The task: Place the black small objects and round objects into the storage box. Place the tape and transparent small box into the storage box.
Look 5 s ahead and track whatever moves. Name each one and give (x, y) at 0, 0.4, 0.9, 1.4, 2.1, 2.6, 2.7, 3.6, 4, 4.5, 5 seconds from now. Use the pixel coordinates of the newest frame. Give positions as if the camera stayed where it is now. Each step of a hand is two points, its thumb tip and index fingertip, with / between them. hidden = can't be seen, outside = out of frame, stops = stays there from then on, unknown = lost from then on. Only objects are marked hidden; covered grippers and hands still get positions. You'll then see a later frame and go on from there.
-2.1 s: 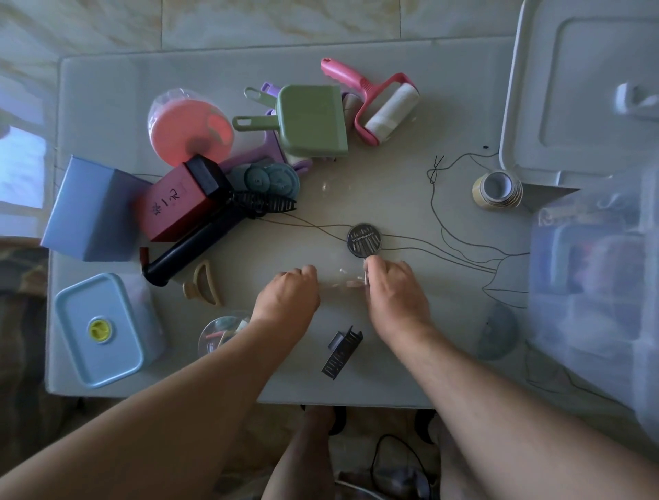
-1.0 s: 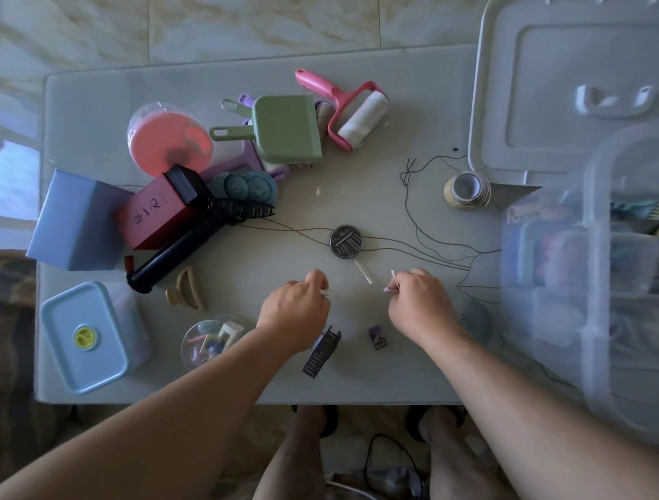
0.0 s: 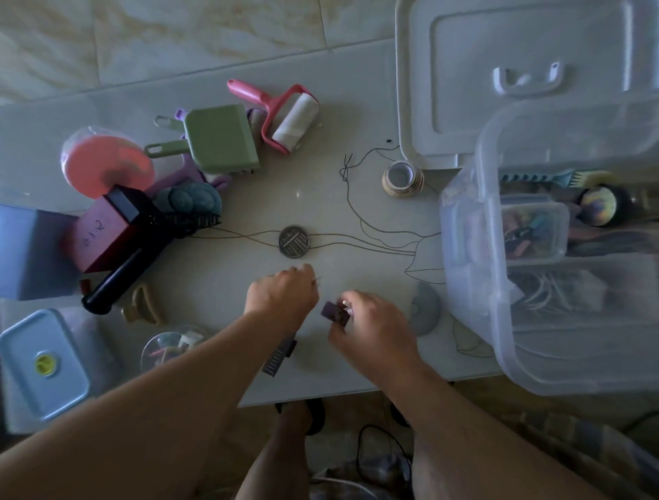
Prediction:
round black needle case: (293, 241) (293, 241) (293, 241) (293, 241) (293, 241) (293, 241) (293, 241) (297, 249) (528, 128) outside outside
black comb-like clip: (279, 357) (279, 357) (279, 357) (279, 357) (279, 357) (279, 357) (279, 357) (255, 256) (436, 140) (644, 223) (633, 236)
small dark purple clip: (335, 312) (535, 224) (578, 212) hidden hidden hidden hidden hidden hidden hidden hidden
cotton swab: (315, 279) (434, 176) hidden hidden hidden hidden hidden hidden hidden hidden hidden
left hand: (308, 275)/(303, 280) (479, 155)/(474, 183) (617, 154)/(608, 153) (628, 172)/(630, 146) outside (338, 212)/(328, 158) (264, 261)/(251, 214) (258, 263)/(251, 256) (435, 117)/(463, 60) outside outside
right hand: (338, 319)/(342, 314) (543, 238)/(545, 217) (583, 221)/(584, 216) (631, 235)/(590, 215) outside (448, 152)/(439, 111) (351, 221)/(338, 184) (294, 267)/(287, 223) (513, 166)/(539, 59) outside outside

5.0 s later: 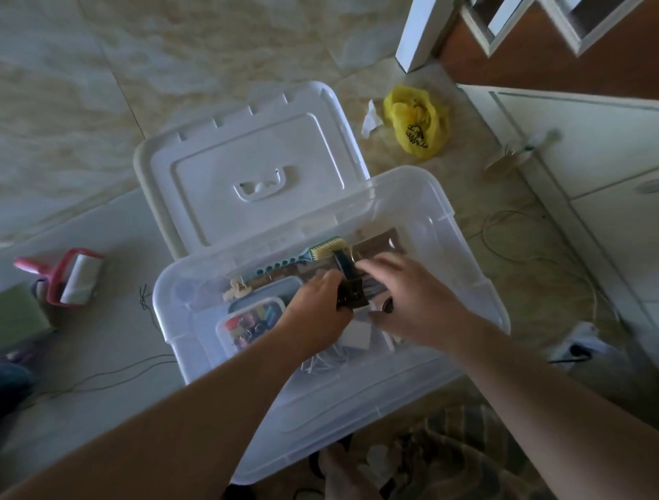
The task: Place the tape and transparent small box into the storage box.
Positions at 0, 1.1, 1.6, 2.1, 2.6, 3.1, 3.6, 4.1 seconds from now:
black comb-like clip: (351, 293) (377, 285) stops
stack of tape rolls: (196, 289) (196, 289) (190, 293) (189, 306) (180, 334) (107, 366) (356, 330) (305, 376)
black wire twist tie: (144, 297) (144, 297) (144, 297) (140, 288) (144, 338) (189, 341) (260, 345) hidden
left hand: (346, 304)/(346, 290) (128, 322)/(116, 281) (74, 400)/(66, 360) (146, 308)/(150, 288) (125, 350)/(131, 334) (101, 375)/(101, 381) (248, 350)/(259, 348) (245, 392)/(252, 382)
right hand: (368, 313)/(357, 264) (150, 281)/(144, 240) (168, 318)/(174, 281) (180, 317)/(174, 301) (183, 343)/(169, 330) (104, 377)/(87, 361) (344, 354)/(347, 320) (296, 401)/(296, 362)

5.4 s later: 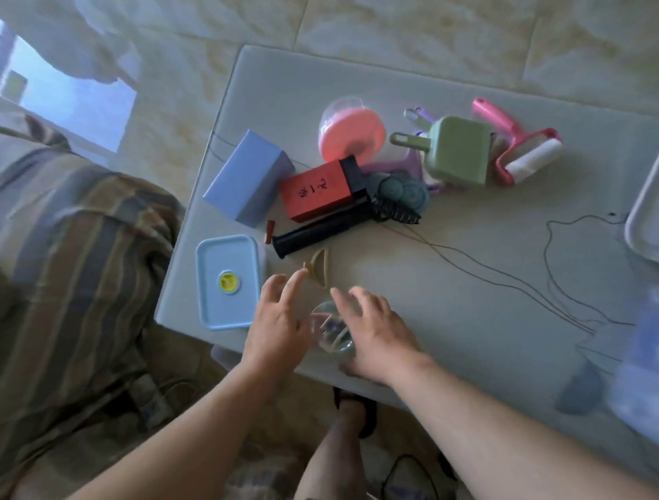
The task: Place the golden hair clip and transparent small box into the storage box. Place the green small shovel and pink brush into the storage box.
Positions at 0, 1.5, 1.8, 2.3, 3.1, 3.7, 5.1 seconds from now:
small round transparent box: (333, 327) outside outside outside outside outside outside
golden hair claw clip: (318, 268) outside outside outside outside hidden hidden
left hand: (307, 317)/(304, 270) outside outside outside outside outside (480, 193)/(504, 132)
right hand: (344, 360)/(335, 285) outside outside outside outside outside (592, 200)/(605, 153)

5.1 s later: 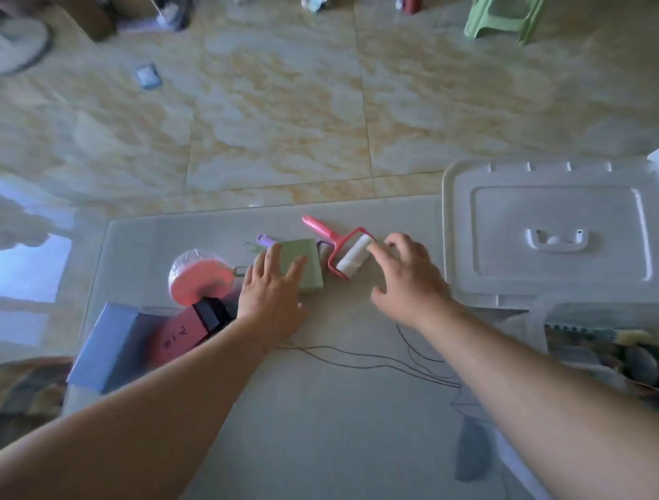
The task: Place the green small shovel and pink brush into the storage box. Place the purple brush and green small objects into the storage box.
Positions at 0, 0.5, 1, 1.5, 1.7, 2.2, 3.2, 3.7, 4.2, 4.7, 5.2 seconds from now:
small green dustpan: (300, 263) (303, 270) (371, 284) outside outside outside (645, 375) (641, 360) stops
pink lint roller: (345, 249) (346, 254) (474, 282) outside outside outside stops
small green brush: hidden (287, 261) (287, 261) (287, 261) (287, 261) (287, 261) (287, 261) (287, 261) (287, 261) (299, 277) (401, 302)
purple lint roller with dusty roll: (324, 250) (324, 250) (324, 250) (324, 250) (324, 250) (324, 250) (324, 250) (324, 250) (324, 250) (323, 260) (441, 307)
left hand: (302, 305)/(303, 253) (292, 291)/(309, 240) (366, 330)/(375, 243) (641, 426)/outside outside outside (636, 444)/(624, 397) (564, 333)/(557, 293) (268, 301)/(273, 262) (263, 281)/(279, 263) (346, 302)/(359, 286)
right hand: (378, 290)/(374, 251) (334, 277)/(351, 246) (454, 330)/(486, 280) outside outside outside outside outside/(655, 315) (339, 296)/(339, 256) (304, 305)/(309, 247) (422, 353)/(437, 255)

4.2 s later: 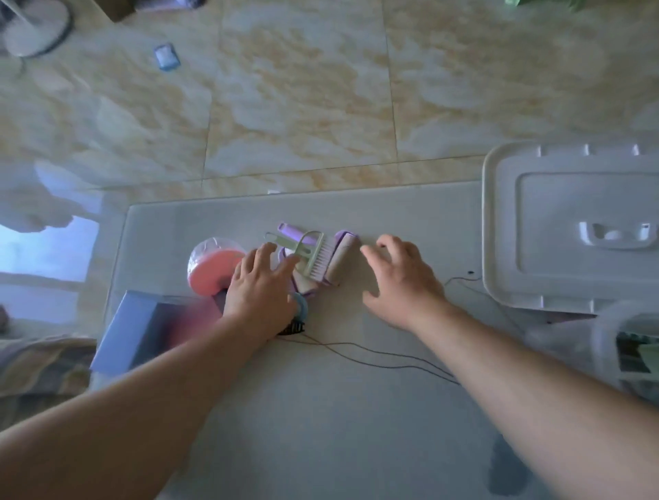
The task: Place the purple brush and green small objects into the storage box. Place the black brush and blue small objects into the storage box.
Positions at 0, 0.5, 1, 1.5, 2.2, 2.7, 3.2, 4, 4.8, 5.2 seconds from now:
small green brush: (312, 253) (323, 270) (439, 307) outside outside outside outside outside stops
purple lint roller with dusty roll: (338, 257) (347, 253) (486, 313) outside outside outside stops
cotton swab: (421, 299) (421, 299) (421, 299) (421, 299) (421, 299) (421, 299) (421, 299) (421, 299) (385, 288) (415, 288)
blue round-patterned plastic piece: (299, 306) (299, 306) (299, 306) (299, 306) (299, 306) (299, 306) (299, 306) (299, 306) (299, 306) (315, 337)
black hair claw clip: (291, 327) (291, 327) (291, 327) (291, 327) (291, 327) (291, 327) (291, 327) (291, 327) (291, 327) (312, 348)
left hand: (289, 297)/(294, 255) (284, 274)/(300, 255) (378, 305)/(393, 287) outside outside outside outside (646, 379)/outside (266, 349)/(265, 299) (289, 362)/(294, 334)
right hand: (366, 293)/(366, 250) (326, 300)/(332, 238) (466, 367)/(488, 254) outside outside outside outside outside (393, 299)/(398, 304) (373, 342)/(377, 348)

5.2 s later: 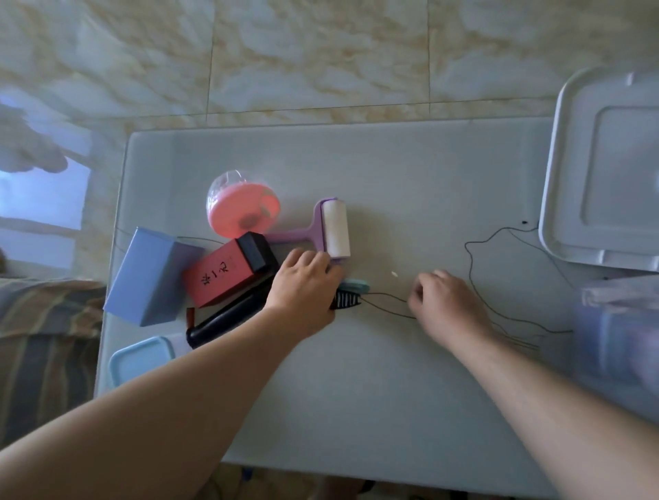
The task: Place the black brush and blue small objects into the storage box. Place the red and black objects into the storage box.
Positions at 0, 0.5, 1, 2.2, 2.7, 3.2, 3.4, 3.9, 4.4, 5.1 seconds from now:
cotton swab: (479, 235) (605, 230) hidden hidden hidden hidden hidden hidden hidden hidden
blue round-patterned plastic piece: (353, 287) (520, 271) outside outside outside outside hidden hidden hidden hidden
black hair claw clip: (344, 299) (514, 305) outside outside outside outside outside hidden hidden hidden
red box with black cap: (229, 269) (229, 269) (229, 269) (229, 269) (229, 269) (229, 269) (229, 269) (229, 269) (246, 261) (279, 260)
black tube-shaped hand pump: (229, 318) (229, 318) (229, 318) (229, 318) (229, 318) (229, 318) (229, 318) (229, 318) (258, 297) (371, 315)
left hand: (324, 312)/(329, 282) (493, 318)/(507, 267) outside outside outside outside outside (401, 328)/(398, 277) (232, 296)/(229, 237) (275, 295)/(254, 231)
right hand: (416, 294)/(420, 301) (591, 293)/(577, 267) outside outside outside outside outside (542, 296)/(525, 250) (290, 300)/(262, 283) (404, 335)/(404, 315)

